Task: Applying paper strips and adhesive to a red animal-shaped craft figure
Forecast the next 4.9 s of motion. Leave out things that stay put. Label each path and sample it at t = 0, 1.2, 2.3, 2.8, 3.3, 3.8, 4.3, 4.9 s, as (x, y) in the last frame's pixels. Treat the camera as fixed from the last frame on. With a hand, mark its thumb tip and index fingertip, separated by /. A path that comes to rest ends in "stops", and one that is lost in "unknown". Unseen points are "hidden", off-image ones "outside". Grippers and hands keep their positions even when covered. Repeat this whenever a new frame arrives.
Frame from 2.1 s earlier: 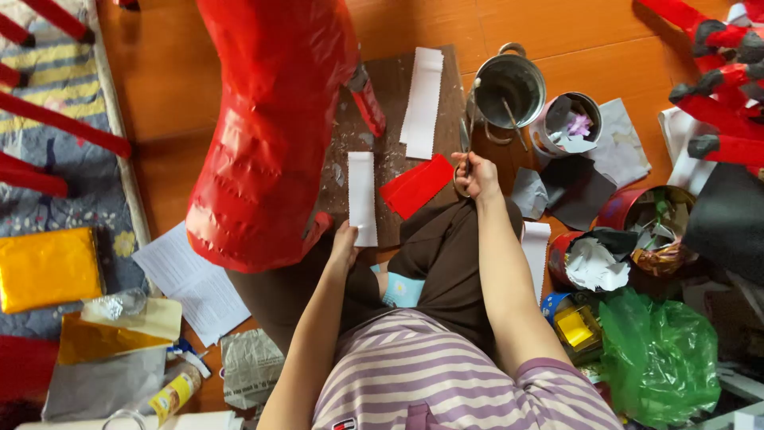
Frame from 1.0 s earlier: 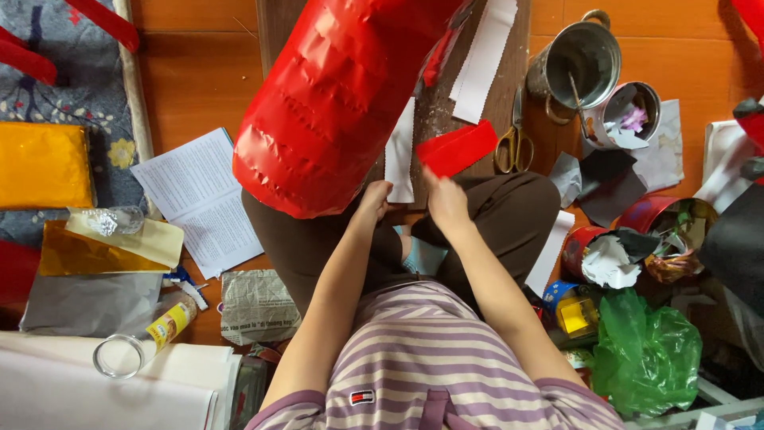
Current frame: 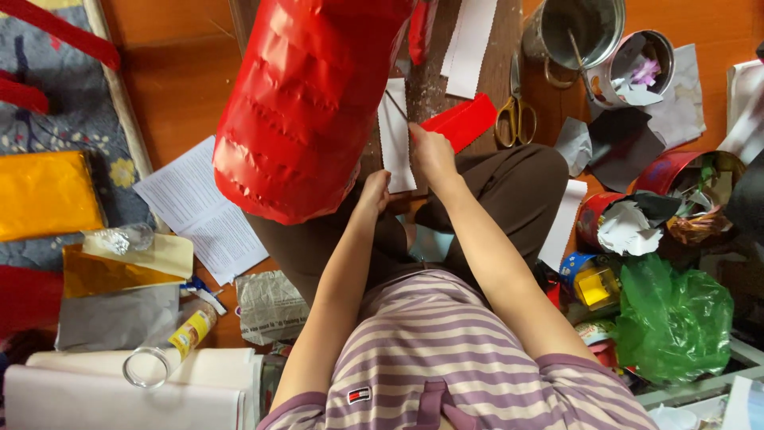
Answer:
red paper strip with white back: (395, 135) (389, 128) (411, 71) hidden outside outside outside outside
thin glue brush: (399, 107) (421, 198) (573, 77) stops
left hand: (392, 173)/(392, 171) (379, 186)/(388, 171) (345, 99)/(340, 78) unknown
right hand: (418, 146)/(407, 128) (448, 228)/(433, 214) (471, 102)/(480, 90) unknown

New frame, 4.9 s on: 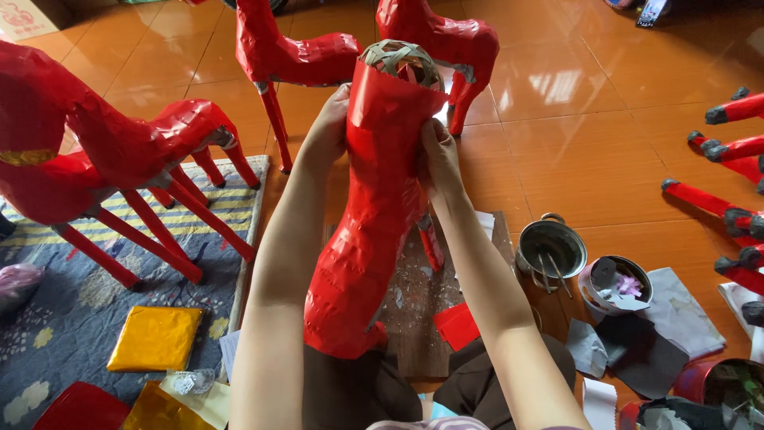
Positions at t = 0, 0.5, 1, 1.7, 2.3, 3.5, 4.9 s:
red paper horse figure with woven bamboo head: (376, 215) (376, 215) (376, 215) (370, 211) (388, 205) (408, 178) (409, 201)
left hand: (363, 93)/(361, 95) (339, 91)/(356, 89) (341, 72)/(391, 98) (350, 91)/(386, 109) (264, 221)/(279, 214) (337, 301)/(337, 288) (382, 293)/(372, 275)
right hand: (424, 121)/(423, 134) (447, 133)/(451, 121) (455, 86)/(465, 80) (408, 156)/(427, 129) (447, 210)/(447, 188) unknown

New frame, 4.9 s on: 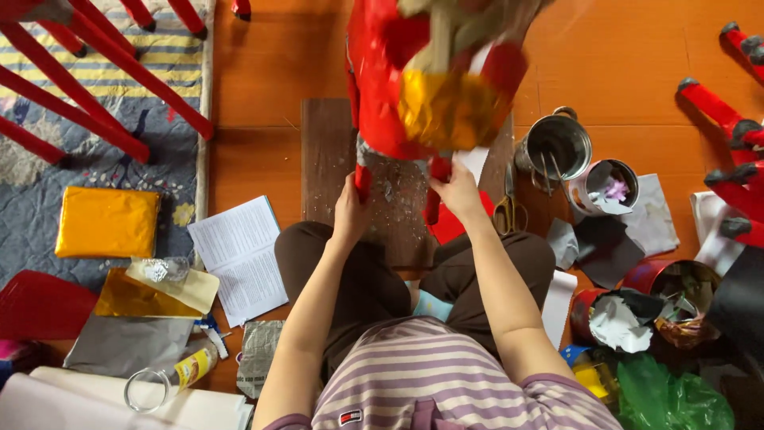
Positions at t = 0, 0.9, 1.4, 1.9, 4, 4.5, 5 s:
red paper horse figure with woven bamboo head: (412, 84) (404, 54) (406, 55) (391, 45) stops
red paper strip with white back: hidden hidden hidden (457, 212) (406, 243) (405, 239) (389, 185)
left hand: (371, 194)/(360, 173) (355, 154)/(345, 133) (357, 153)/(340, 128) (323, 221)/(317, 209) (383, 236)/(389, 224) (388, 233)/(391, 223) (389, 195)/(391, 175)
right hand: (425, 179)/(440, 151) (420, 135)/(430, 121) (422, 145)/(438, 124) (448, 210)/(451, 216) unknown

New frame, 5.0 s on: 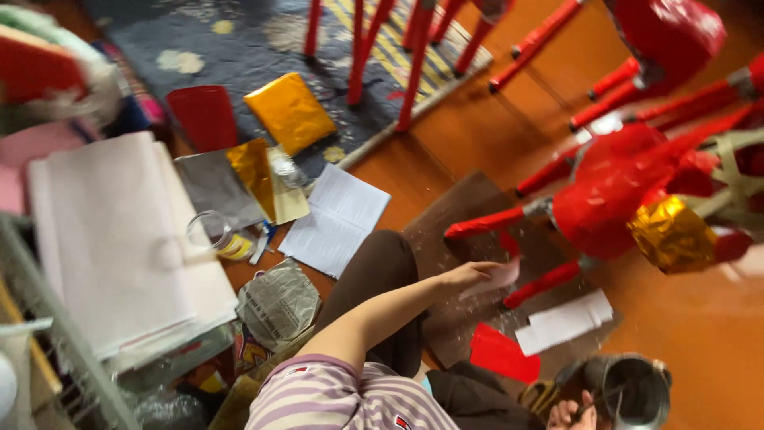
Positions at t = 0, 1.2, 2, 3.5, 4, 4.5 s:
red paper strip with white back: (495, 275) (469, 300) (466, 299) (462, 326) (476, 346) (480, 351)
thin glue brush: hidden (502, 296) (485, 377) hidden hidden hidden
left hand: (488, 281)/(503, 270) (443, 316)/(445, 315) (447, 317)/(446, 320) (448, 341)/(453, 343) (472, 340)/(476, 344) (473, 343)/(483, 351)
right hand: (596, 408)/(590, 392) (487, 337)/(490, 323) (474, 407)/(473, 394) unknown

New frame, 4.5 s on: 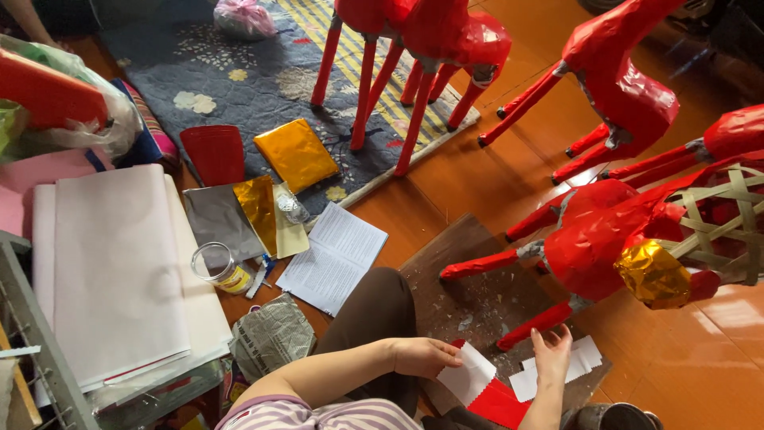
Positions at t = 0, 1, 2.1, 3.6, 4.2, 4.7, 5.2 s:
red paper strip with white back: (467, 371) (491, 337) (621, 330) outside stops
left hand: (459, 364)/(469, 371) (481, 330)/(486, 334) (534, 248)/(546, 245) (643, 165)/(682, 178) (669, 188)/(687, 192) (655, 176)/(669, 150) (663, 199)/(680, 162)
right hand: (535, 328)/(559, 323) (499, 383)/(534, 353) outside/(756, 384) outside (759, 252)/(757, 236) (748, 280)/outside (736, 267)/outside

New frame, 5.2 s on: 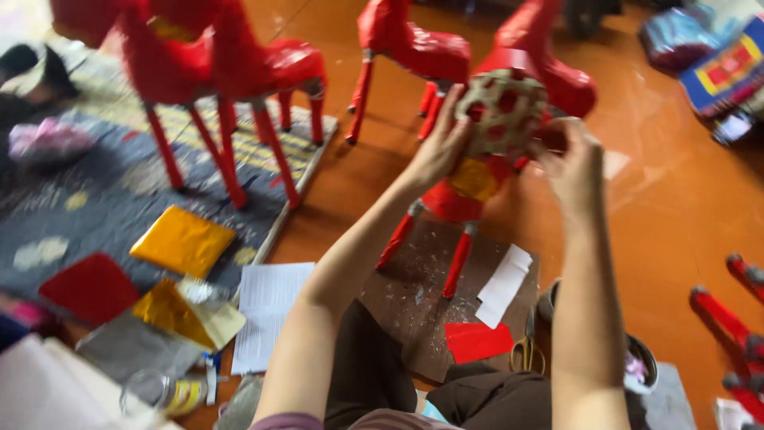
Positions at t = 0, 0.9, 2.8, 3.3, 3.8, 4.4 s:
left hand: (464, 118)/(459, 86) (450, 91)/(464, 76) (384, 310)/(389, 306) (383, 311)/(388, 306) (384, 310)/(390, 307) (395, 319)/(401, 316)

